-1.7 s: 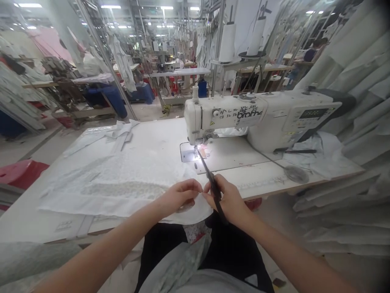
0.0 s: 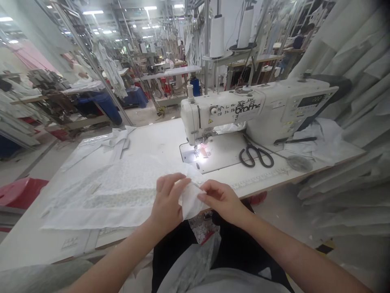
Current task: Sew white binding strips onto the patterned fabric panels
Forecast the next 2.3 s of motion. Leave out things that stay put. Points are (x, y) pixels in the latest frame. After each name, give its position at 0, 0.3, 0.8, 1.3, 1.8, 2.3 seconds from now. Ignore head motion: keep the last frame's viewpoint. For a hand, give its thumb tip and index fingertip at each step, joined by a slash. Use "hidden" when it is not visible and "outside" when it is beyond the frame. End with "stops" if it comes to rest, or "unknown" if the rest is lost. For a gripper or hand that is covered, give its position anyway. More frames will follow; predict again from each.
patterned fabric panel with white border: (119, 199) (121, 199) (143, 218) (149, 226) (151, 226) (149, 237)
left hand: (189, 197)/(192, 184) (201, 195)/(205, 193) (209, 209)/(212, 204) (225, 235)/(221, 234) (189, 232)/(190, 229) (162, 233)/(163, 215)
right hand: (198, 195)/(202, 199) (210, 192)/(210, 190) (216, 205)/(221, 203) (214, 199)/(220, 211) (213, 221)/(215, 230) unknown

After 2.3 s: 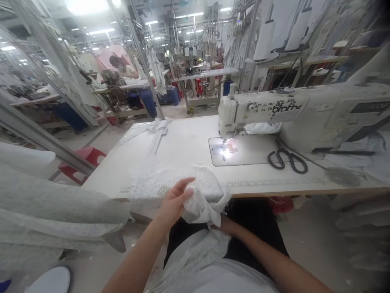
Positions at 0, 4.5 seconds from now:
patterned fabric panel with white border: (183, 191) (156, 262)
left hand: (193, 190)/(194, 181) (135, 250)/(139, 241)

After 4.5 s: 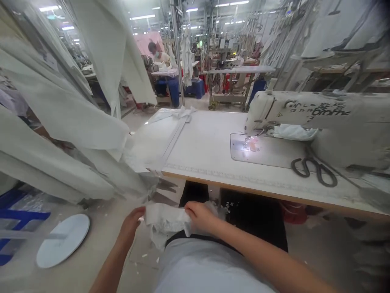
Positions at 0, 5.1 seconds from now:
left hand: (153, 206)/(156, 202) (264, 211)/(265, 213)
right hand: (188, 209)/(184, 214) (327, 246)/(326, 253)

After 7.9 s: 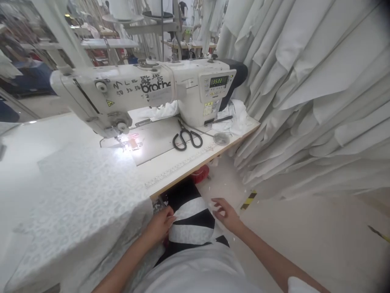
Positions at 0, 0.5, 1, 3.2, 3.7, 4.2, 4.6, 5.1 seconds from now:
leopard-print fabric panel: (82, 212) (82, 212) (73, 232) (76, 206) (78, 215) (75, 215) (67, 204) (66, 200)
white binding strip: (194, 220) (190, 226) (134, 209) (129, 190) stops
left hand: (175, 215)/(173, 218) (188, 200)/(191, 196) (110, 161)/(113, 165) (120, 167)/(123, 156) (120, 170)/(125, 161) (119, 164)/(122, 154) (123, 185)/(123, 169) (119, 184)/(119, 170)
right hand: (216, 213)/(213, 202) (182, 195)/(179, 190) (142, 243)/(140, 244) unknown

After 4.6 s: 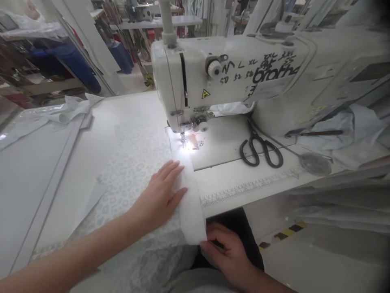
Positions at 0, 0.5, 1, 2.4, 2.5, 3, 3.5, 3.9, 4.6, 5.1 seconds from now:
leopard-print fabric panel: (134, 191) (134, 187) (137, 185) (129, 201) (130, 199) (130, 194) (124, 193) (131, 205) (136, 204) (132, 210)
white binding strip: (190, 195) (190, 194) (190, 194) (183, 185) (183, 184) (188, 183) (190, 184) (196, 211) (199, 211) (199, 204)
left hand: (184, 188)/(185, 167) (180, 184)/(181, 166) (181, 181)/(181, 164) (179, 168)/(182, 151) (178, 162)/(181, 147) (173, 140)/(171, 131) (202, 236)/(213, 223) (204, 281)/(211, 275) outside outside
right hand: (204, 242)/(202, 250) (205, 243)/(209, 255) (205, 244)/(214, 258) (196, 194)/(191, 203) (196, 185)/(191, 193) (193, 163)/(183, 164) (218, 231)/(207, 216) outside/(215, 285) outside outside

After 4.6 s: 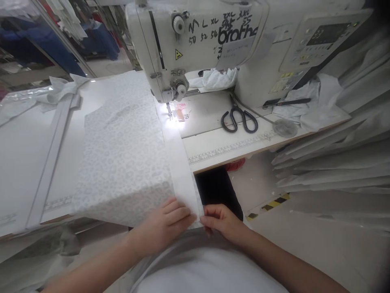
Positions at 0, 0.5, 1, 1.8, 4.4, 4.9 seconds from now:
leopard-print fabric panel: (125, 159) (120, 162) (114, 156) (115, 127) (105, 126) (103, 126)
white binding strip: (181, 167) (179, 160) (170, 157) (162, 128) (150, 116) (149, 116)
left hand: (188, 222)/(199, 220) (189, 227)/(200, 226) (167, 163)/(169, 147) (164, 144)/(169, 135) unknown
right hand: (199, 219)/(204, 227) (206, 219)/(195, 219) (193, 196)/(185, 204) (176, 145)/(174, 153) (172, 131)/(165, 136) (170, 131)/(165, 136)

